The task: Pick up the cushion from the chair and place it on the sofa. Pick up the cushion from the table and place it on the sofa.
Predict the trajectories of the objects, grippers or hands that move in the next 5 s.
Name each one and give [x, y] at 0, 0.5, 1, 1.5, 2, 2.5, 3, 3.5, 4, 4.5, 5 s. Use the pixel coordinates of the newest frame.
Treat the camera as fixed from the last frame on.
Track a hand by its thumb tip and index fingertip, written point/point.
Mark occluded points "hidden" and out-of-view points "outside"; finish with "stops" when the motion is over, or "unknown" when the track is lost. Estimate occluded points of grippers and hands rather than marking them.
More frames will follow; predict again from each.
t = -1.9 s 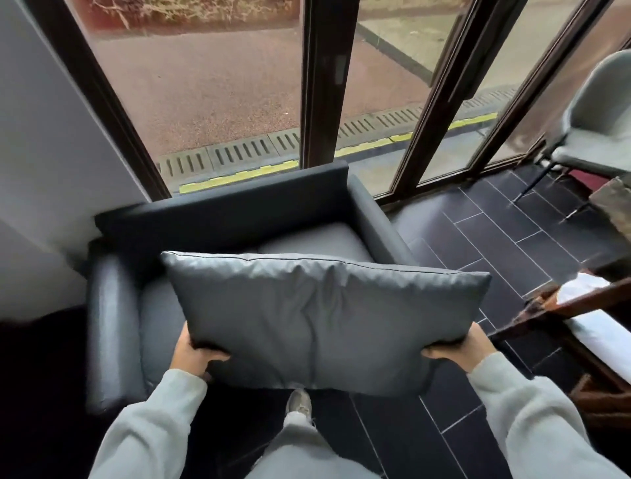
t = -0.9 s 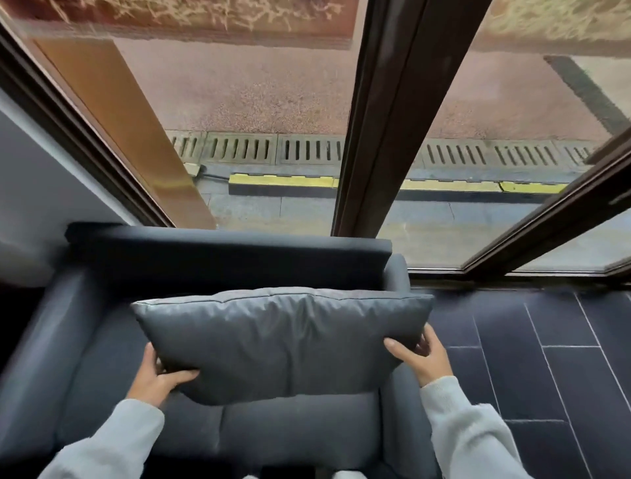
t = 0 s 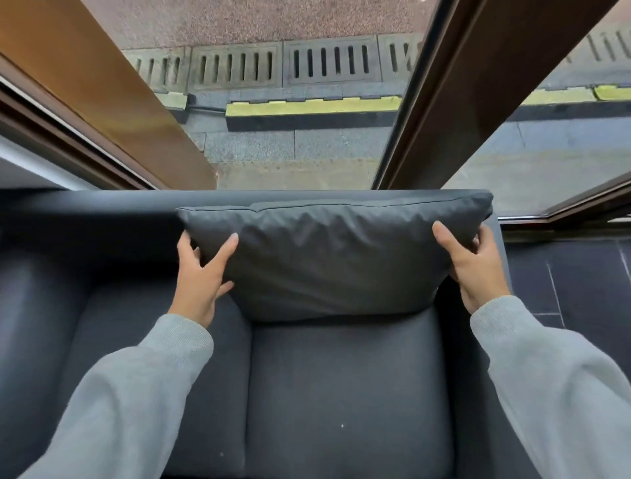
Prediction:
large gray cushion: [337, 259] [354, 244] [351, 259] [353, 267] stops
left hand: [233, 235]/[193, 222] [258, 225]/[208, 194] [280, 228]/[289, 202] outside/[588, 385] unknown
right hand: [442, 225]/[454, 213] [475, 222]/[534, 209] [413, 247]/[442, 209] outside unknown

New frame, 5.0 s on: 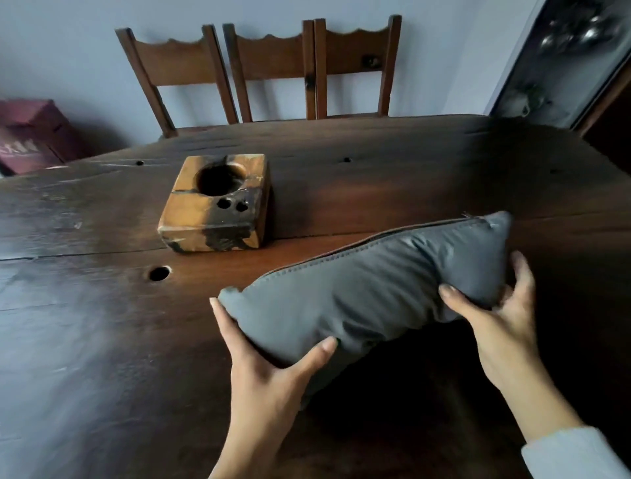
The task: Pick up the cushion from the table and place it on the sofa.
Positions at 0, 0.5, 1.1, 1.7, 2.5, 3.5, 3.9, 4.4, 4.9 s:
small narrow gray cushion: [370, 291] [239, 389] hidden hidden hidden hidden hidden hidden hidden
left hand: [340, 351]/[223, 287] outside unknown
right hand: [434, 292]/[487, 252] [525, 260]/[441, 294] unknown

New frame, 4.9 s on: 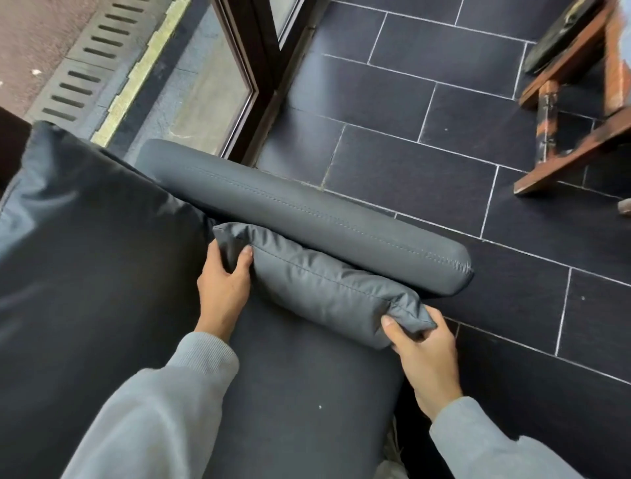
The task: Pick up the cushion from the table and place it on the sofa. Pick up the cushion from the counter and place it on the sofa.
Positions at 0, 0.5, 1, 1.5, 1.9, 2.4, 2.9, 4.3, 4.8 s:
small narrow gray cushion: [320, 286] [321, 287] [319, 301] stops
left hand: [246, 247]/[234, 245] [254, 260]/[213, 234] unknown
right hand: [382, 321]/[397, 308] [434, 282]/[428, 308] unknown

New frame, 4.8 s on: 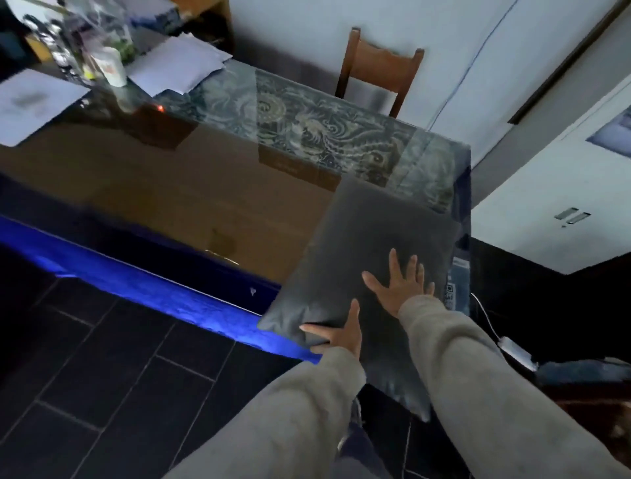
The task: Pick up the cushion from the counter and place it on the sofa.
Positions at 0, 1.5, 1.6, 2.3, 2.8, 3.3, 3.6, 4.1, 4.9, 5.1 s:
large gray cushion: [367, 281] outside outside hidden hidden hidden hidden hidden hidden hidden
left hand: [349, 292]/[301, 333] outside outside unknown
right hand: [363, 273]/[393, 251] [219, 428]/[247, 376] outside unknown

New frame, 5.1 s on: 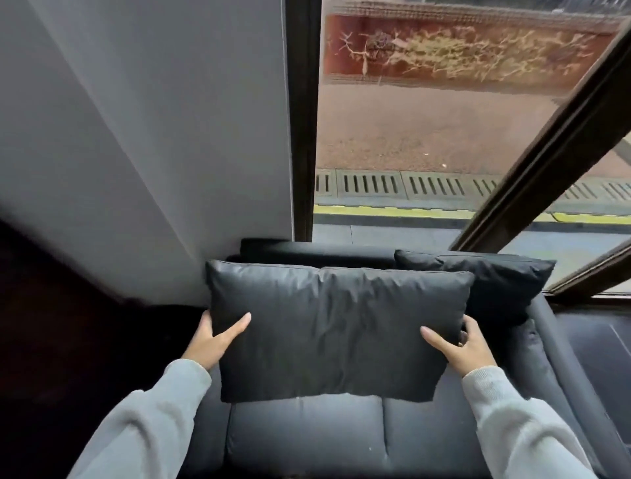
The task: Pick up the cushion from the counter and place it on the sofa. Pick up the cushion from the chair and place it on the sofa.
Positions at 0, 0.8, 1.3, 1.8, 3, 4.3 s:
large gray cushion: [335, 331] [316, 275] [318, 280] [336, 295] hidden hidden
left hand: [246, 317]/[229, 300] [268, 256]/[257, 256] [271, 271]/[247, 278] [317, 324]/[288, 287] unknown
right hand: [421, 336]/[442, 316] [367, 271]/[384, 271] [366, 279]/[383, 295] [340, 324]/[356, 284] unknown

